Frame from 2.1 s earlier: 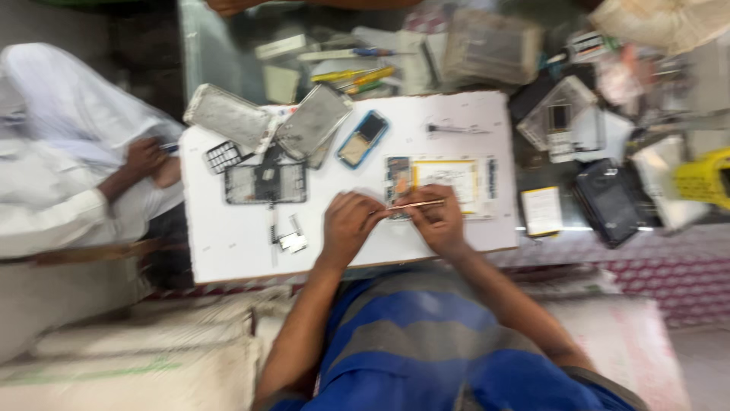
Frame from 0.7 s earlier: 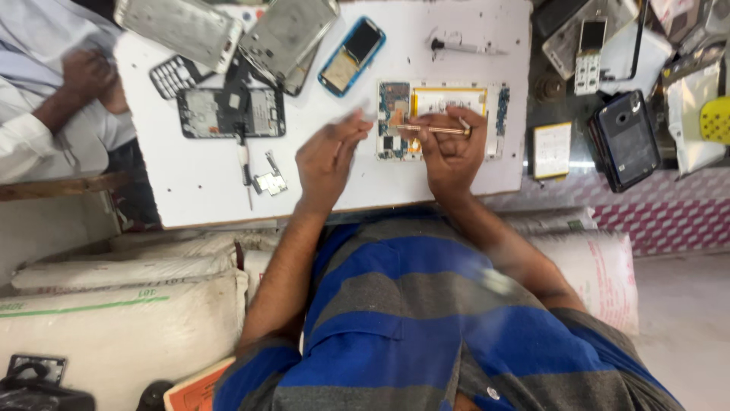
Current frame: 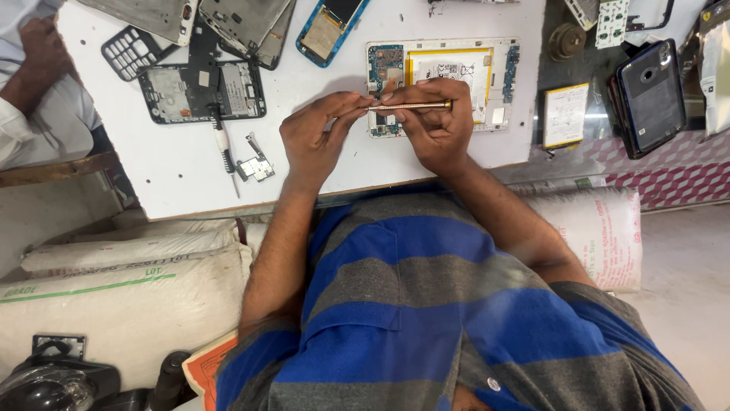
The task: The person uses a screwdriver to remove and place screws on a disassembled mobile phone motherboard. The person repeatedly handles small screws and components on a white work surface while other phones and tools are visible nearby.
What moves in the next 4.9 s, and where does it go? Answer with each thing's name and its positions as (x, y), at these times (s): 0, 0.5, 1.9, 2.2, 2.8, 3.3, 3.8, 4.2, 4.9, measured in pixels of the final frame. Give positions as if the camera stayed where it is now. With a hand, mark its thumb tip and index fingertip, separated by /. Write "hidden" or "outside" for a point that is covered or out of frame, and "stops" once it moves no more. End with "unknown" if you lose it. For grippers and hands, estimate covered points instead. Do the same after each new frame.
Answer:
left hand: (362, 108)/(354, 95) (362, 107)/(353, 91) (364, 108)/(354, 89) (364, 108)/(354, 89) (366, 109)/(354, 90) (378, 118)/(359, 83) (371, 110)/(359, 104) stops
right hand: (401, 110)/(423, 86) (400, 109)/(421, 85) (399, 106)/(421, 80) (398, 106)/(421, 80) (397, 107)/(421, 79) (401, 103)/(424, 76) stops

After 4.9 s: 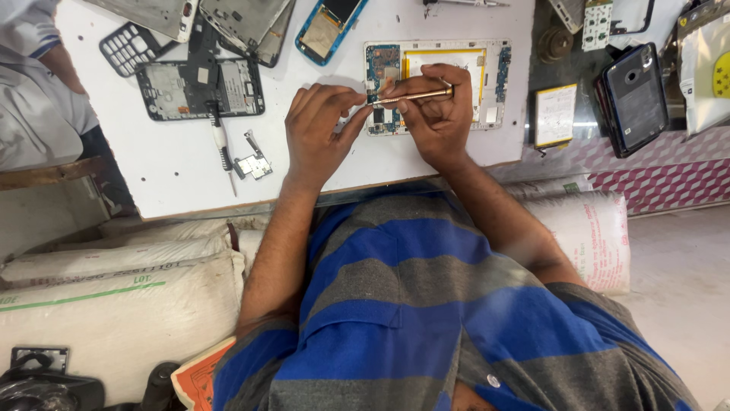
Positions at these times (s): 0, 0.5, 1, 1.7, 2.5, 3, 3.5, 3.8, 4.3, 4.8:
right hand: (402, 100)/(424, 70) (404, 100)/(427, 70) (402, 106)/(426, 74) (408, 102)/(437, 62) (407, 106)/(440, 64) (404, 102)/(433, 65) (403, 100)/(432, 63) (400, 101)/(428, 67) stops

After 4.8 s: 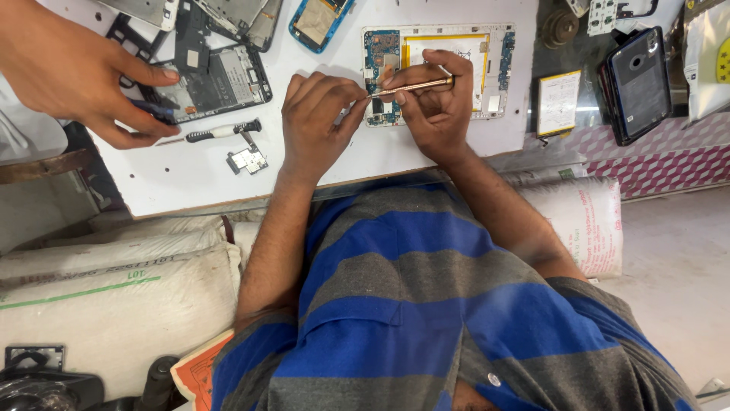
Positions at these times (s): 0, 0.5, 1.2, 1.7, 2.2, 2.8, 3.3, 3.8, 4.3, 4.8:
copper-colored precision screwdriver: (412, 87) (411, 84) (416, 88) (417, 83) (417, 87) (418, 88) (421, 95) (419, 92) (433, 84) hidden
left hand: (367, 99)/(356, 100) (374, 101)/(360, 86) (374, 102)/(366, 99) (375, 102)/(363, 95) (375, 103)/(365, 100) (377, 102)/(366, 97) (379, 107)/(368, 98) (376, 103)/(366, 99) (386, 114)/(363, 77) (379, 109)/(372, 91)
right hand: (399, 93)/(427, 56) (402, 91)/(429, 51) (404, 91)/(432, 54) (408, 86)/(435, 46) (404, 93)/(429, 56) (410, 93)/(437, 56) (405, 100)/(434, 67) (406, 96)/(438, 61) (426, 87)/(459, 52) (477, 65)/(490, 87)

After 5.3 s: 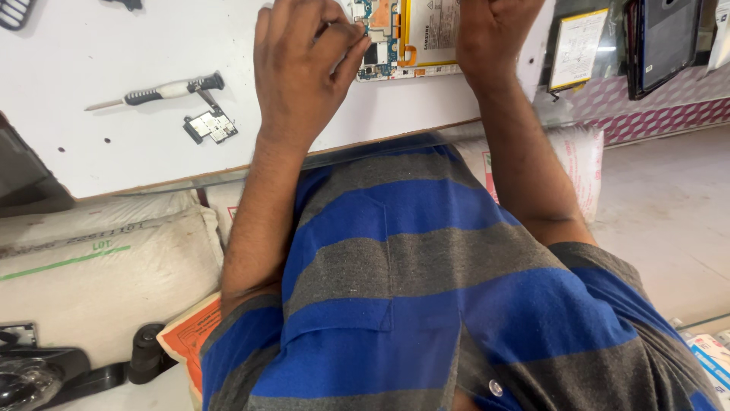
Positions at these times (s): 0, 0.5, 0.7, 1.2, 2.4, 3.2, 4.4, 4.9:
left hand: (363, 39)/(352, 38) (340, 28)/(346, 17) (352, 33)/(352, 21) (360, 32)/(351, 20) (361, 35)/(353, 23) (368, 23)/(365, 11) (362, 27)/(353, 20) (365, 19)/(358, 12)
right hand: outside/(482, 21) outside outside (432, 5)/outside (401, 10)/outside outside (409, 8)/outside (432, 5)/outside

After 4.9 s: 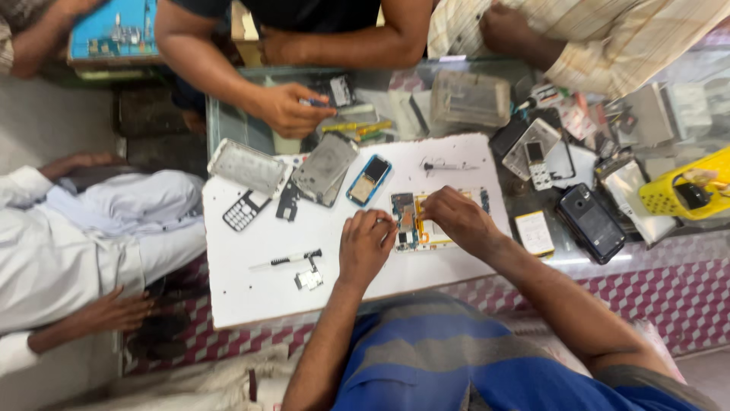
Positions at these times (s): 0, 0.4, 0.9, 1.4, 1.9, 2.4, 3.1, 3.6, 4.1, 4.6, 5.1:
left hand: (395, 232)/(391, 229) (397, 233)/(395, 229) (396, 233)/(392, 229) (378, 244)/(376, 240) (394, 235)/(392, 233) stops
right hand: (425, 221)/(424, 211) (428, 218)/(431, 216) (431, 212)/(433, 210) (405, 226)/(398, 224) (427, 221)/(429, 219) (427, 223)/(434, 217) (423, 224)/(417, 220) (422, 220)/(428, 221) (423, 228)/(428, 220) (418, 219)/(414, 215) (420, 231)/(426, 224)

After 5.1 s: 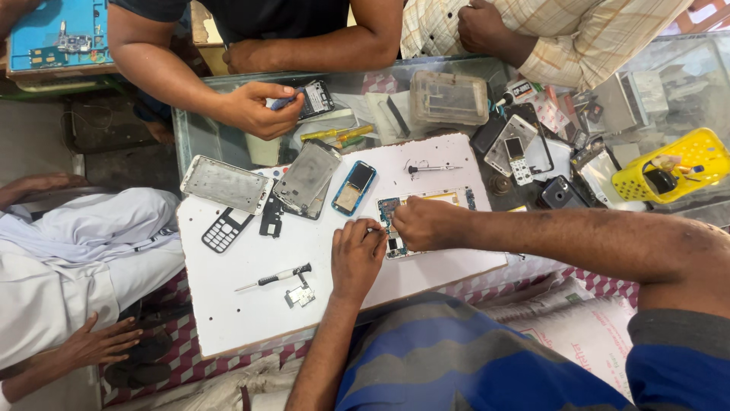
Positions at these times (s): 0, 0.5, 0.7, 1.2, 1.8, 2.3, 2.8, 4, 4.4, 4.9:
copper-colored precision screwdriver: hidden hidden hidden hidden (499, 220) (484, 238) (467, 235) stops
left hand: (386, 237)/(382, 235) (386, 237)/(383, 235) (386, 236)/(382, 235) (386, 238)/(381, 236) (397, 244)/(391, 231) (397, 246)/(391, 239) (362, 247)/(353, 233) (362, 258)/(360, 252) (358, 258)/(356, 253) (366, 263)/(361, 256)
right hand: (414, 234)/(420, 227) (411, 217)/(404, 213) (418, 231)/(427, 228) (411, 219)/(414, 218) (538, 245)/(489, 228) (475, 235)/(466, 234) (455, 226)/(453, 219) (473, 225)/(463, 224) (470, 224)/(459, 225) (467, 225)/(457, 226)

